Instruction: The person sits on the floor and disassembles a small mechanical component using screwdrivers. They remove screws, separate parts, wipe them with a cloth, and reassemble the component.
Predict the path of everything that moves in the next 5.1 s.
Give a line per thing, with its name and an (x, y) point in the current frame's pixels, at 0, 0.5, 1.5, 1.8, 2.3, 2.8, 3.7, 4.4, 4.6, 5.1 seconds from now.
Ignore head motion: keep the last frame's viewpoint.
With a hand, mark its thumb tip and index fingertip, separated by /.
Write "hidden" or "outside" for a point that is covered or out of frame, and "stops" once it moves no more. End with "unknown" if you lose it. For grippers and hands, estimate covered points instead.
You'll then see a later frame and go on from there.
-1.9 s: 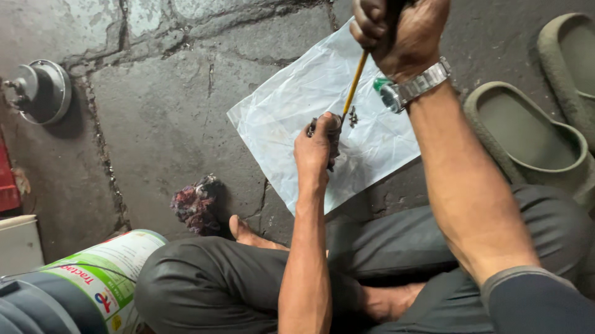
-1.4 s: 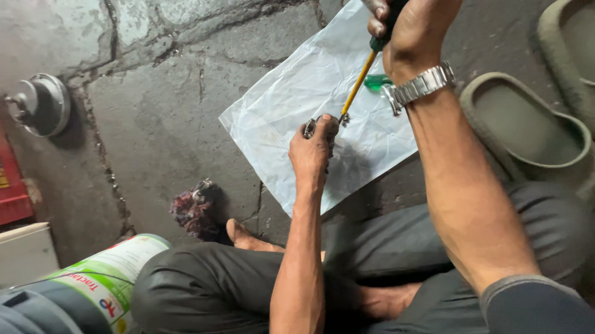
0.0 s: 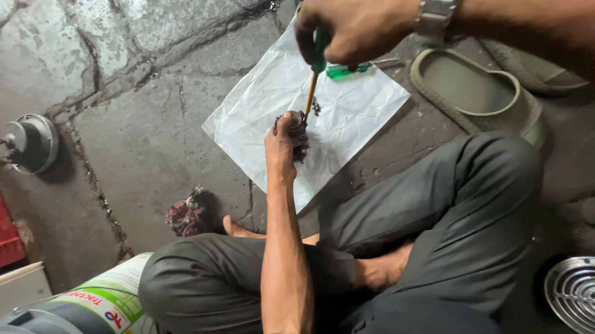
long screwdriver with yellow shaft and green handle: (315, 78) (304, 74) (304, 70) (302, 77) (317, 71) (306, 77) (314, 73) (325, 74) (308, 77) (319, 70)
right hand: (324, 59)/(307, 49) (287, 61)/(283, 45) (293, 63)/(291, 40) (283, 61)/(297, 56) (304, 60)/(309, 46) (317, 65)/(309, 63) (308, 48)/(323, 30) (316, 34)/(342, 26) (304, 80)/(308, 51) (317, 45)/(339, 33)

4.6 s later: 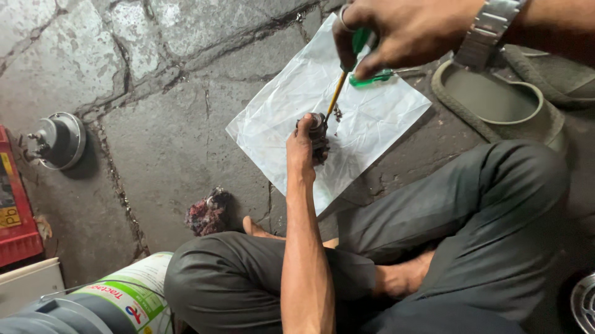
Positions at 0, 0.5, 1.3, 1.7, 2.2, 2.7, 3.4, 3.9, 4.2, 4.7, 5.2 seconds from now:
long screwdriver with yellow shaft and green handle: (343, 79) (348, 75) (444, 52) (469, 36) (477, 48) (377, 144) (356, 168) (352, 160) (370, 161) (361, 156) (413, 164)
dark metal pump body with lever: (317, 149) (317, 149) (315, 120) (320, 128) (306, 132) (298, 132) (299, 145) (307, 147) (305, 145) (303, 151) (294, 143)
round metal pump cap with red diaphragm and spring: (317, 124) (317, 124) (339, 126) (339, 135) (323, 131) (319, 122) (315, 131) (319, 122) (321, 119) (319, 130) (309, 122)
left hand: (308, 112)/(317, 125) (308, 112)/(317, 123) (349, 138)/(326, 111) (327, 142)/(340, 108) (320, 145)/(300, 126) (309, 135)/(296, 125) (307, 134)/(295, 132) (303, 130)/(307, 131) (298, 135)/(316, 132) (294, 136)/(311, 138) (277, 133)/(289, 119)
right hand: (341, 80)/(343, 55) (349, 51)/(369, 41) (502, 39)/(500, 41) (512, 64)/(497, 69) (468, 95)/(460, 89) (384, 172)/(384, 168) (360, 181)/(357, 187) (365, 183)/(363, 191) (378, 186)/(380, 182) (368, 174)/(373, 171) (442, 189)/(437, 167)

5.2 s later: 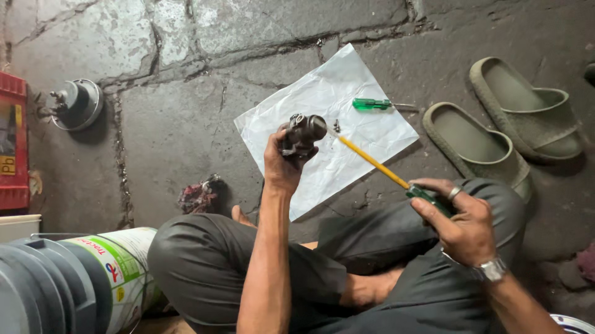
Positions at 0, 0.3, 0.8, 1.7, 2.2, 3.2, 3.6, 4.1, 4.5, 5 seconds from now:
long screwdriver with yellow shaft and green handle: (395, 178) (397, 187) (410, 190) (417, 191) (421, 190) (416, 195) (416, 193) (422, 192) (422, 193) (430, 160)
dark metal pump body with lever: (295, 144) (299, 150) (299, 152) (301, 154) (303, 155) (304, 153) (307, 155) (305, 155) (306, 156) (297, 150)
round metal pump cap with red diaphragm and spring: (311, 128) (322, 147) (324, 152) (327, 153) (329, 155) (330, 154) (333, 156) (332, 157) (331, 157) (298, 128)
left hand: (282, 131)/(295, 122) (293, 130)/(306, 129) (295, 134)/(307, 133) (303, 138)/(310, 135) (306, 139)/(312, 136) (304, 138)/(312, 136) (308, 139)/(315, 137) (307, 141)/(314, 137) (305, 141)/(313, 137) (287, 131)/(306, 124)
right hand: (416, 203)/(415, 183) (429, 215)/(424, 193) (444, 218)/(440, 198) (461, 198)/(439, 222) (458, 190)/(440, 214) (451, 207)/(437, 217) (453, 205)/(436, 216) (457, 204)/(440, 217) (458, 205)/(442, 217) (469, 192)/(478, 163)

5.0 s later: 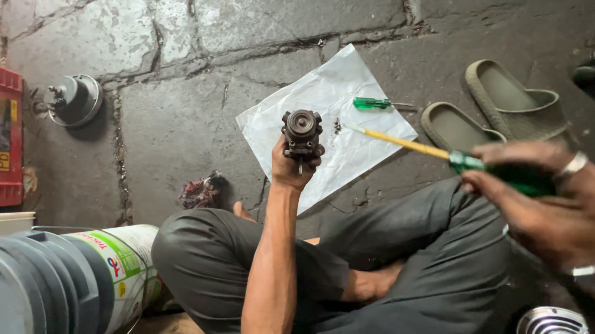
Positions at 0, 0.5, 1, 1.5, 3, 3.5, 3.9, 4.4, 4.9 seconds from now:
long screwdriver with yellow shaft and green handle: (435, 151) (380, 82) (416, 143) (370, 116) (379, 142) (419, 150) (371, 146) (397, 134) (372, 177)
dark metal pump body with lever: (300, 147) (307, 145) (313, 144) (315, 151) (313, 156) (314, 155) (314, 156) (309, 142) (312, 148)
round metal pump cap with red diaphragm and spring: (301, 124) (311, 117) (320, 116) (320, 127) (321, 136) (325, 135) (321, 135) (320, 129) (322, 127)
left hand: (290, 128)/(309, 120) (301, 128)/(319, 127) (305, 128)/(323, 126) (307, 140)/(316, 131) (296, 138)/(312, 138) (302, 140)/(318, 141) (299, 141)/(313, 139) (296, 133)/(301, 128) (298, 136)/(310, 132)
right hand: (473, 181)/(481, 153) (406, 49)/(427, 21) (357, 87)/(353, 63) (408, 113)/(399, 118) (385, 174)/(396, 167) (391, 175)/(402, 170) (382, 172)/(389, 167) (383, 174)/(389, 173) (376, 177)/(385, 176)

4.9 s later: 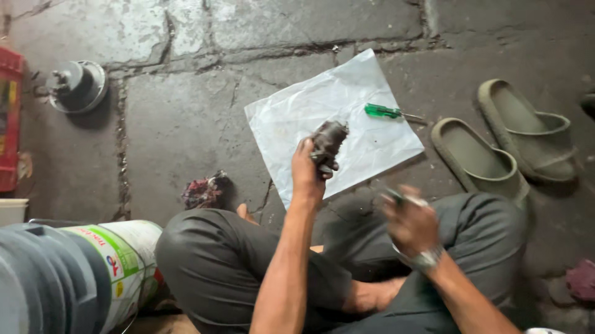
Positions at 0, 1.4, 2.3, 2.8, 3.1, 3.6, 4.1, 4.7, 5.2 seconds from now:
long screwdriver with yellow shaft and green handle: (383, 189) (393, 159) (409, 126) (378, 119) (382, 119) (378, 121) (340, 184) (414, 194) (358, 192)
dark metal pump body with lever: (322, 154) (321, 155) (340, 166) (340, 161) (344, 161) (340, 160) (333, 168) (315, 166) (316, 169)
round metal pump cap with red diaphragm and spring: (333, 135) (328, 130) (362, 152) (364, 153) (369, 153) (366, 157) (353, 164) (334, 162) (334, 165)
left hand: (308, 141)/(321, 139) (313, 143)/(327, 137) (330, 149)/(342, 146) (335, 150)/(340, 145) (341, 148)/(343, 142) (340, 146)/(339, 136) (331, 147)/(342, 148) (309, 154)/(306, 143) (308, 156)/(305, 148)
right hand: (388, 190)/(395, 189) (402, 188)/(405, 190) (390, 159)/(391, 154) (363, 158)/(366, 147) (367, 163)/(369, 147) (366, 167)/(364, 141) (360, 180)/(349, 155) (375, 204)/(373, 204) (358, 209)/(360, 219)

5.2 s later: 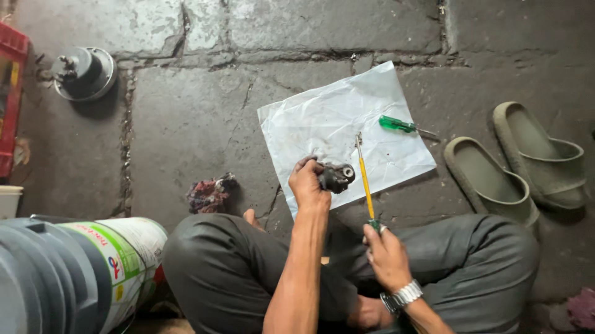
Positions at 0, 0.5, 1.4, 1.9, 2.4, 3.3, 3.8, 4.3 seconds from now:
long screwdriver with yellow shaft and green handle: (370, 206) (381, 196) (393, 142) stops
dark metal pump body with lever: (325, 177) (326, 172) (335, 177) (341, 173) (334, 175) (298, 151) (349, 172) (333, 177)
round metal pump cap with red diaphragm and spring: (344, 175) (346, 169) (356, 178) (362, 175) (352, 182) (434, 154) (389, 171) (393, 172)
left hand: (319, 164)/(315, 155) (318, 159)/(316, 150) (336, 170)/(335, 156) (340, 166)/(339, 154) (335, 170)/(333, 156) (305, 127)/(317, 143) (339, 147)/(358, 161) (327, 145)/(346, 170)
right hand: (369, 224)/(370, 234) (373, 218)/(371, 228) (366, 163)/(350, 166) (361, 168)/(360, 168) (362, 171)/(355, 179) (445, 143)/(420, 151) (405, 153)/(383, 169) (410, 153)/(381, 168)

